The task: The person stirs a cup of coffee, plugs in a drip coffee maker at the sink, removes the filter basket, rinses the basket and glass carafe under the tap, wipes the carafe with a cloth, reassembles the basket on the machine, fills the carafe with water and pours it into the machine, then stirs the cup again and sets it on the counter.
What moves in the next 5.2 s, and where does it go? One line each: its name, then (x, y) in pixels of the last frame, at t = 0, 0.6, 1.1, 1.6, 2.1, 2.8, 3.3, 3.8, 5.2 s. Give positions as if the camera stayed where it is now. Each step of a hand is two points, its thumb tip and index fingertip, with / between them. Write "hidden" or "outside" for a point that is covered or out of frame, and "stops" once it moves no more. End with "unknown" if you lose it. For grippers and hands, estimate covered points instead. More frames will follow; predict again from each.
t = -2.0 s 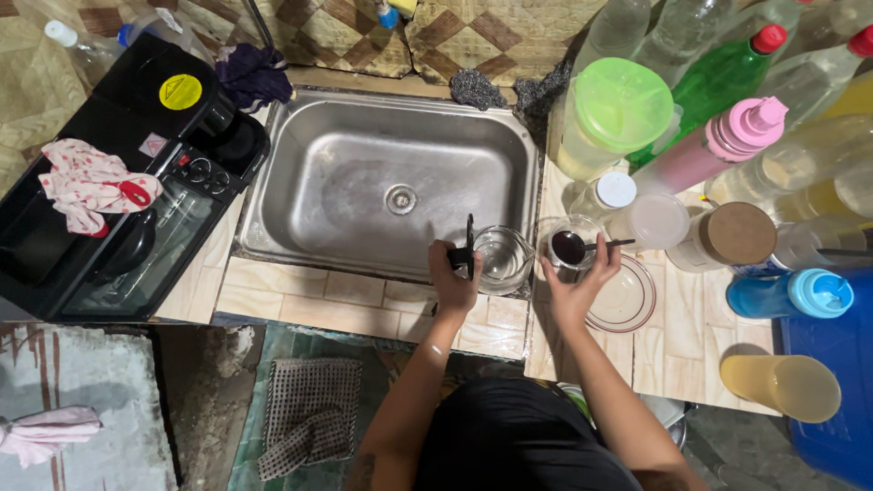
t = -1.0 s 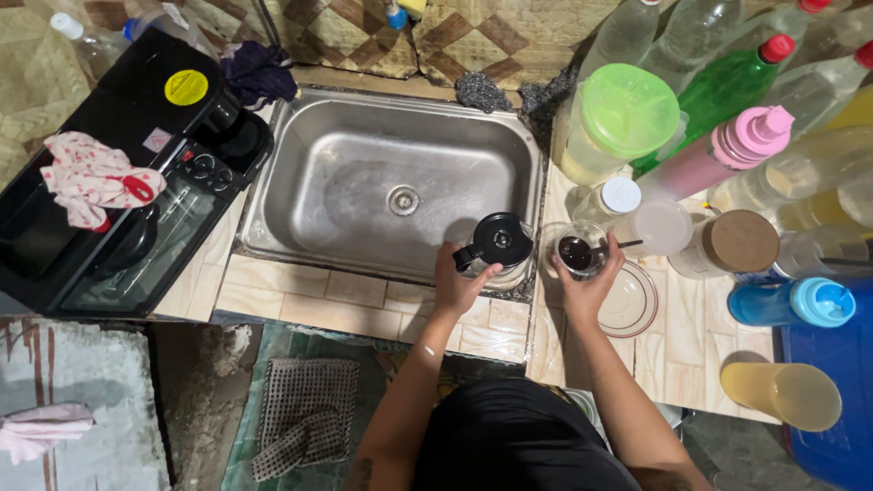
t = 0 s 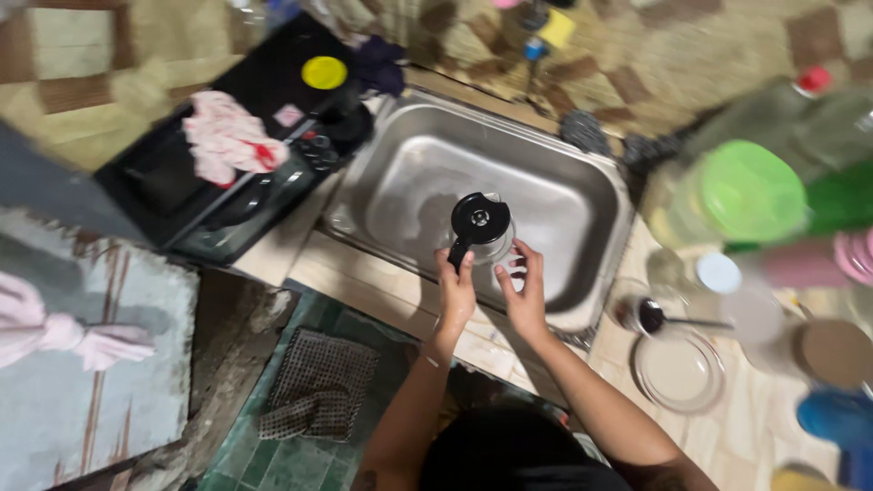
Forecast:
glass carafe with black lid and handle: (482, 229) (372, 164) (341, 128) (341, 123) (327, 110) (342, 127) (340, 130) (324, 116) (324, 116)
clear plastic cup: (636, 310) (636, 310) (636, 310) (636, 310) (636, 310) (636, 310) (636, 310) (636, 310) (593, 280)
metal spoon: (686, 322) (686, 322) (686, 322) (686, 322) (686, 322) (686, 322) (686, 322) (686, 322) (633, 291)
left hand: (469, 254)/(458, 251) (400, 208)/(388, 199) (375, 180)/(364, 173) (373, 179)/(363, 169) (368, 175)/(341, 148) (302, 121)/(287, 98) (304, 119)/(287, 93) (403, 167)/(391, 133) (602, 307)/(600, 246)
right hand: (495, 269)/(516, 240) (394, 197)/(420, 166) (368, 169)/(389, 137) (366, 166)/(383, 131) (351, 155)/(369, 117) (352, 154)/(356, 128) (351, 159)/(364, 123) (445, 204)/(453, 178) (632, 279)/(633, 272)

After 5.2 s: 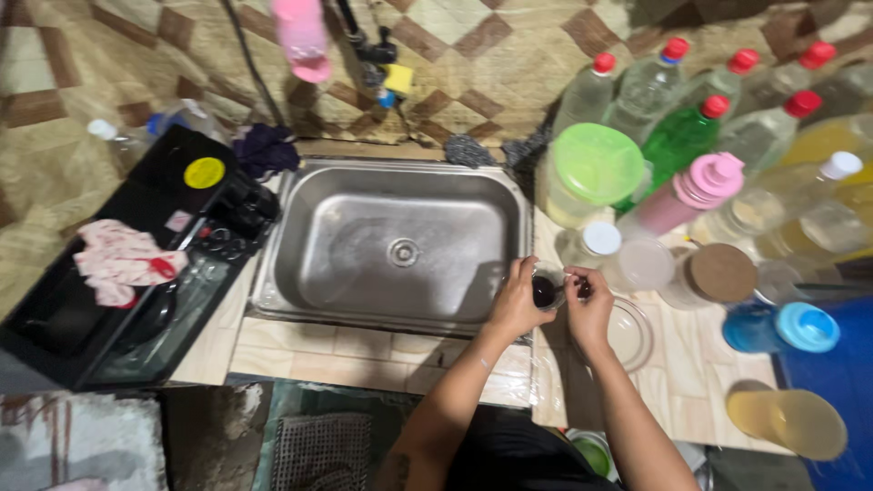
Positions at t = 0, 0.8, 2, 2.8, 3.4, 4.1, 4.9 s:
clear plastic cup: (544, 286) (303, 239) (270, 217) (480, 269) (513, 296) (510, 295) (382, 267)
metal spoon: (581, 288) (296, 211) (214, 193) (528, 249) (602, 308) (609, 313) (587, 330)
left hand: (552, 313)/(532, 257) (341, 252)/(275, 204) (307, 241)/(250, 184) (498, 296)/(464, 225) (528, 322)/(505, 250) (525, 322)/(501, 250) (408, 286)/(359, 228)
right hand: (570, 279)/(569, 273) (322, 285)/(324, 219) (305, 239)/(266, 172) (580, 238)/(581, 216) (638, 301)/(650, 304) (628, 302)/(637, 294) (422, 288)/(436, 218)

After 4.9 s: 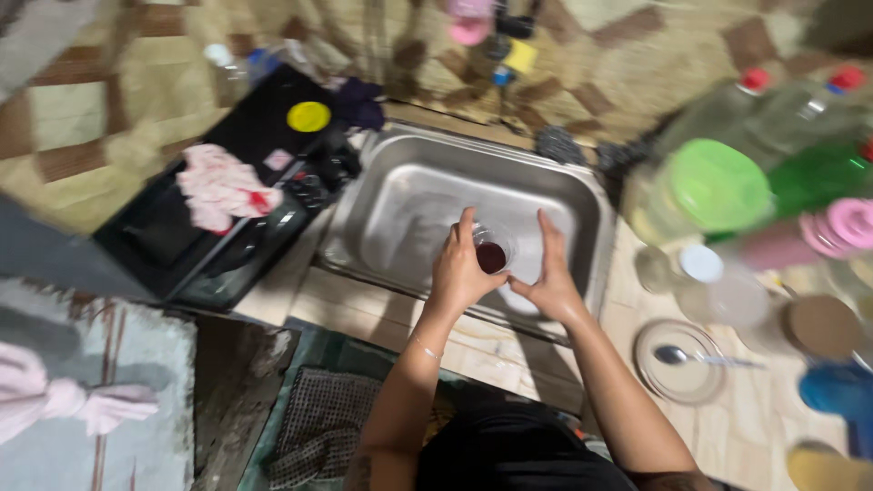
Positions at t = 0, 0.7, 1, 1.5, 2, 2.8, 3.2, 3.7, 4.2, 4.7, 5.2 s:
clear plastic cup: (488, 251) (289, 146) (294, 86) (332, 39) (337, 48) (315, 52) (309, 59) (293, 56) (277, 53) (285, 46) (318, 34)
black coffee maker reservoir lid: (277, 90) (277, 90) (277, 90) (282, 101) (290, 108) (283, 102) (283, 100) (277, 96) (273, 92) (272, 88) (289, 104)
left hand: (505, 275)/(469, 206) (314, 169)/(243, 97) (281, 95)/(250, 61) (277, 92)/(292, 64) (294, 93)/(309, 81) (288, 91)/(284, 80) (285, 86)/(282, 86) (280, 83)/(276, 86) (277, 83)/(271, 86) (272, 80)/(269, 85) (283, 93)/(289, 98)
right hand: (513, 280)/(546, 211) (299, 180)/(309, 123) (295, 121)/(304, 62) (329, 68)/(341, 18) (334, 75)/(347, 30) (328, 80)/(317, 27) (331, 84)/(307, 32) (321, 79)/(284, 32) (301, 60)/(266, 34) (307, 65)/(265, 50) (325, 64)/(324, 8)

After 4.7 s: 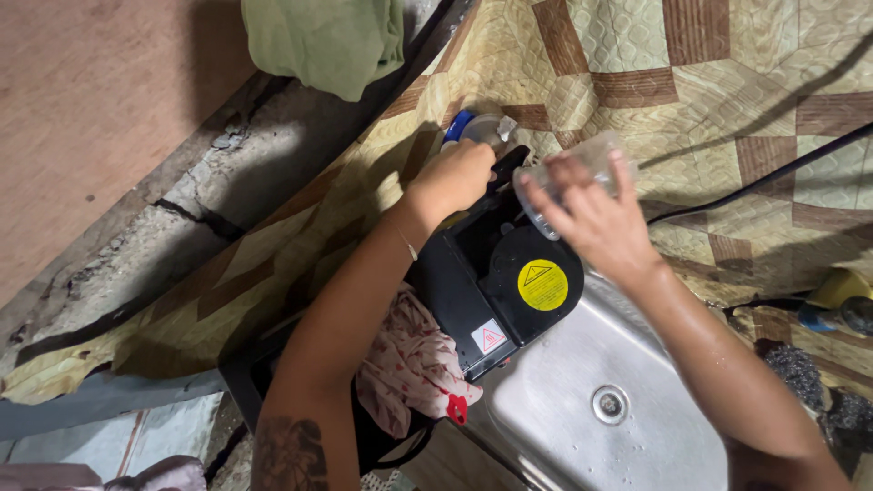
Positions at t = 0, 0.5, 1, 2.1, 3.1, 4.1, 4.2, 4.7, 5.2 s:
clear plastic cup: (566, 187) (610, 172) (610, 185) (703, 386) outside outside stops
black coffee maker reservoir lid: (488, 187) (499, 217) (505, 223) (492, 208) stops
left hand: (493, 175)/(482, 175) (496, 196)/(499, 201) (501, 213)/(503, 208) (646, 459)/(696, 361) outside outside outside outside (466, 410)/(466, 379)
right hand: (568, 205)/(531, 173) (585, 202)/(638, 137) (581, 216)/(633, 157) (669, 440)/(801, 425) outside outside outside outside (503, 421)/(545, 382)

